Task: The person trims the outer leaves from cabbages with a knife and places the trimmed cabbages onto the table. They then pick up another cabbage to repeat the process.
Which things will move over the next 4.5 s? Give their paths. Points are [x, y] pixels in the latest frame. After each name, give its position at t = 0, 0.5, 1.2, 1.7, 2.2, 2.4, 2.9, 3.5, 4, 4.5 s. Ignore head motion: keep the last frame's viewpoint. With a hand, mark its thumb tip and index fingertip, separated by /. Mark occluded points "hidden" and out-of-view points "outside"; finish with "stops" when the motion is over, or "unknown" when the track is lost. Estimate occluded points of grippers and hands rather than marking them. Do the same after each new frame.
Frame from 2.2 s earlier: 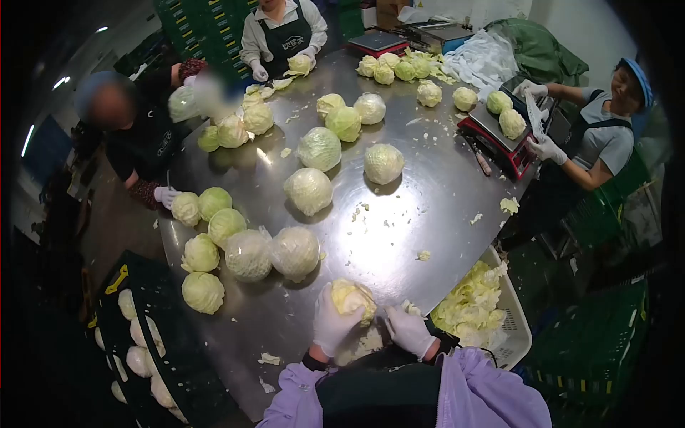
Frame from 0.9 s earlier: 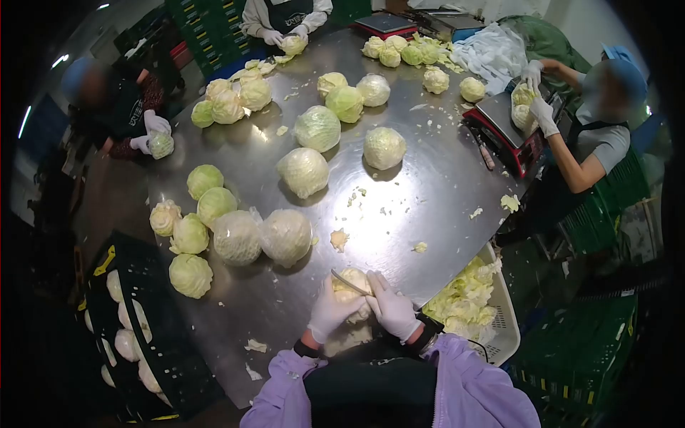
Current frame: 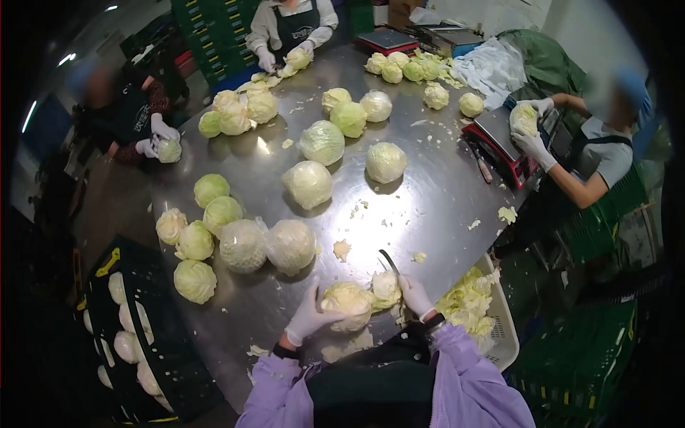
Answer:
curved knife: [391, 264] [352, 294] [368, 268] [384, 252] [384, 255] [380, 262] [402, 272] [419, 269] [415, 234] [447, 183]
pale yellow cabbage: [347, 305] [356, 302] [361, 301] [357, 299] [363, 296] [357, 298] [307, 312] [321, 284] [389, 251] [398, 86]
loose cabbage leaves: hidden hidden [391, 323] [391, 323] [391, 323] [391, 323] [381, 310] [468, 302] hidden hidden
left hand: [345, 317]/[330, 285] [369, 323]/[344, 295] [371, 317]/[350, 281] [359, 319]/[351, 283] [372, 321]/[356, 281] [368, 322]/[355, 287] [318, 334]/[296, 300] [337, 304]/[330, 281] [321, 309]/[328, 301] [222, 300]/[187, 293]
right hand: [397, 279]/[395, 281] [367, 304]/[370, 280] [370, 297]/[376, 280] [389, 281]/[390, 284] [381, 277]/[381, 276] [377, 288]/[382, 284] [405, 296]/[408, 290] [411, 297]/[410, 280] [417, 246]/[391, 241] [441, 184]/[427, 183]

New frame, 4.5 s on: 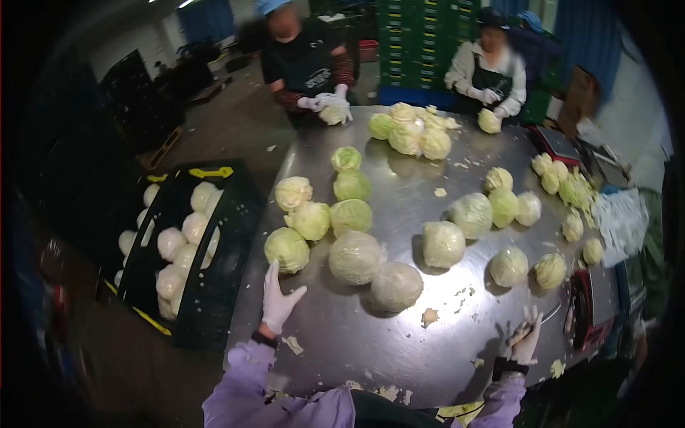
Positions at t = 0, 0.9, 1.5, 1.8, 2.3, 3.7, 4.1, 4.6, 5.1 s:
curved knife: [544, 319] [397, 365] [484, 392] [464, 360] [452, 372] [450, 366] [388, 425] hidden hidden
light green cabbage: [287, 250] [333, 328] [422, 349] [430, 376] [425, 381] [426, 387] [428, 393] [431, 400] [430, 384]
left hand: [305, 290]/[277, 262] [330, 346]/[311, 305] [416, 366]/[419, 324] [414, 397]/[447, 377] [418, 403]/[435, 381] [423, 405]/[434, 371] [423, 427]/[432, 405] [414, 421]/[432, 394] [403, 418]/[423, 391]
right hand: [540, 317]/[530, 308] [386, 382]/[381, 378] [466, 398]/[466, 393] [448, 374]/[459, 364] [433, 381]/[446, 371] [449, 385]/[455, 365] [420, 423]/[425, 405] outside outside

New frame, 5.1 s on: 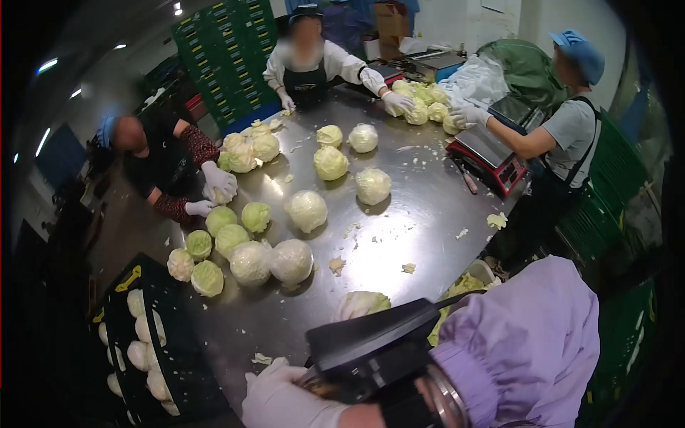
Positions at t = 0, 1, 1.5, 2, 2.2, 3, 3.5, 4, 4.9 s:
curved knife: hidden [380, 288] [370, 292] [368, 287] [372, 291] [352, 288] [366, 275] [363, 294] [370, 282]
light green cabbage: [366, 306] [354, 304] [357, 297] [359, 298] [340, 310] [343, 306] [319, 319] [352, 306] [348, 319]
loose cabbage leaves: hidden hidden hidden hidden hidden hidden [360, 297] [374, 277] [359, 275]
left hand: [369, 346]/[362, 314] [361, 315]/[331, 290] [360, 299]/[335, 280] [357, 298]/[334, 279] [333, 318]/[321, 294] [352, 314]/[324, 292] [312, 325]/[303, 312] [359, 326]/[335, 291] [348, 344]/[339, 298]
right hand: [286, 385]/[279, 369] [378, 305]/[378, 295] [385, 305]/[387, 304] [380, 301]/[380, 299] [375, 304]/[374, 301] [356, 293]/[358, 289] [372, 285]/[371, 284] [362, 318]/[365, 294] [363, 289]/[365, 285]

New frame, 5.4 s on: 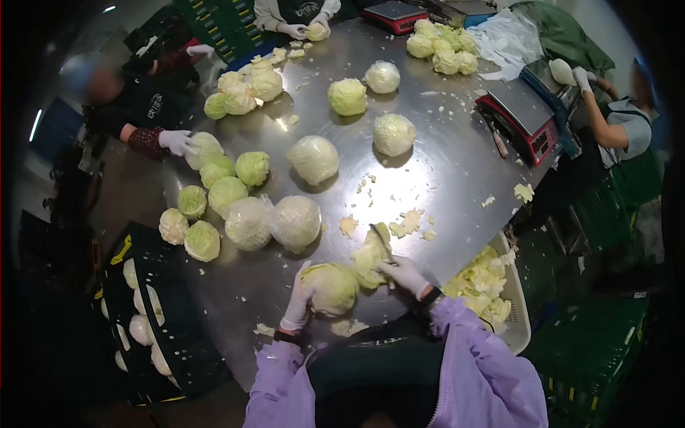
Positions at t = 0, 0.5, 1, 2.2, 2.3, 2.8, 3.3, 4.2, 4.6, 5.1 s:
curved knife: [383, 245] [388, 255] [380, 253] [392, 251] [395, 245] [392, 251] [404, 243] [410, 241] [379, 258] [458, 264]
light green cabbage: [330, 289] [363, 272] [374, 263] [370, 266] [372, 268] [372, 267] [355, 269] [340, 267] [347, 267] [346, 267]
loose cabbage leaves: [371, 257] [386, 238] stops
left hand: [316, 288]/[317, 265] [355, 284]/[335, 266] [380, 269]/[359, 243] [371, 277]/[350, 256] [372, 276]/[350, 255] [375, 275]/[349, 256] [346, 276]/[335, 254] [347, 277]/[309, 253] [358, 283]/[318, 251] [344, 285]/[325, 250]
right hand: [381, 268]/[381, 264] [389, 278]/[389, 261] [393, 270]/[397, 244] [391, 272]/[398, 250] [396, 269]/[400, 249] [394, 268]/[398, 248] [396, 264]/[396, 254] [391, 264]/[392, 256] [367, 283]/[380, 257] [448, 287]/[453, 273]

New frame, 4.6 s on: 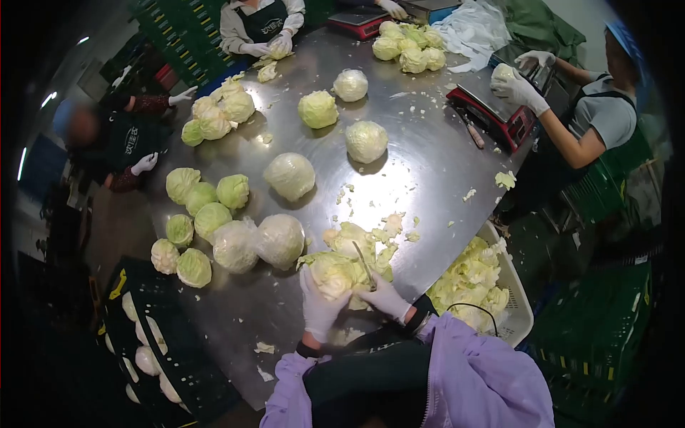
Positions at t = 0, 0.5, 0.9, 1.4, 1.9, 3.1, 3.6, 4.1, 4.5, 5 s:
curved knife: [365, 265] [445, 261] [387, 289] [392, 256] [437, 260] [385, 264] [454, 248] [431, 208] [413, 178] [330, 237]
light green cabbage: [333, 278] [333, 277] [340, 278] [348, 289] [325, 300] [350, 274] [344, 273] [425, 212] [411, 63] [411, 63]
yellow-green cabbage: [194, 267] [194, 267] [194, 267] [194, 267] [194, 267] [194, 267] [194, 267] [194, 267] [194, 267] [243, 306]
large plastic-wrapped cabbage: [236, 246] [236, 246] [236, 246] [236, 246] [236, 246] [236, 246] [236, 246] [236, 246] [236, 246] [288, 259]
left hand: [346, 292]/[304, 266] [332, 296]/[310, 264] [360, 305]/[315, 272] [366, 317]/[324, 280] [334, 317]/[336, 285] [316, 279]/[342, 266] [310, 276]/[336, 263] [320, 315]/[307, 289] [219, 344]/[202, 345] [254, 302]/[246, 294]
right hand: [356, 292]/[366, 265] [438, 285]/[442, 271] [368, 291]/[375, 274] [376, 281]/[385, 259] [430, 271]/[433, 258] [379, 283]/[377, 277] [437, 274]/[440, 263] [438, 222]/[407, 232] [411, 170]/[401, 171] [319, 263]/[324, 240]

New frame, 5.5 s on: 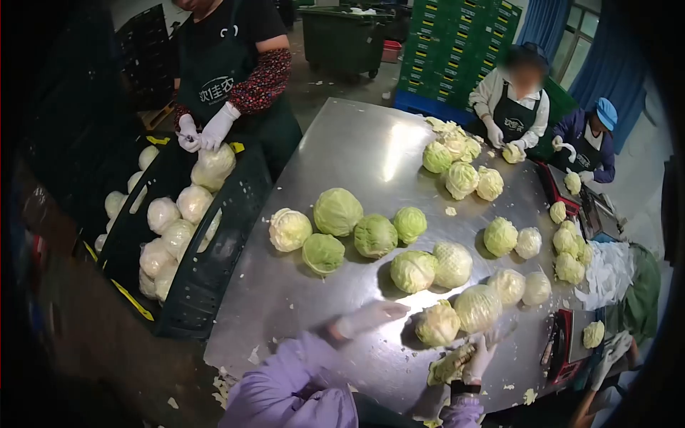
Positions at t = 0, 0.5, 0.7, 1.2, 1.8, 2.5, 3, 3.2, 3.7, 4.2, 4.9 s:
curved knife: [499, 338] [496, 332] [495, 330] [492, 322] [480, 354] [465, 386] [418, 392] [429, 403] [440, 387] [433, 377] [428, 370]
yellow-green cabbage: [438, 324] [438, 324] [438, 324] [438, 324] [458, 337] [500, 420] [455, 410] [458, 408] [482, 404] [477, 398] [449, 397]
cream-colored cabbage: [290, 230] [308, 229] [356, 247] [378, 256] stops
loose cabbage leaves: [449, 366] [449, 366] [449, 366] [449, 366] [462, 369] outside hidden hidden hidden hidden hidden
left hand: [400, 318]/[408, 308] [312, 226]/[295, 211] [358, 247]/[339, 224] [414, 305]/[417, 271] [420, 336]/[417, 316] [423, 412]/[460, 386] [410, 408]/[412, 371] [408, 409]/[419, 366] [432, 405]/[437, 371] [424, 401]/[436, 367] [407, 388]/[408, 359]
right hand: [484, 337]/[497, 330] [398, 365]/[399, 352] [382, 346]/[390, 323] [471, 330]/[482, 317] [442, 375]/[453, 366] [450, 401]/[453, 385] [417, 396]/[402, 392] [416, 408]/[415, 401] [428, 406]/[434, 399] [426, 394]/[428, 393] [428, 385]/[432, 374]

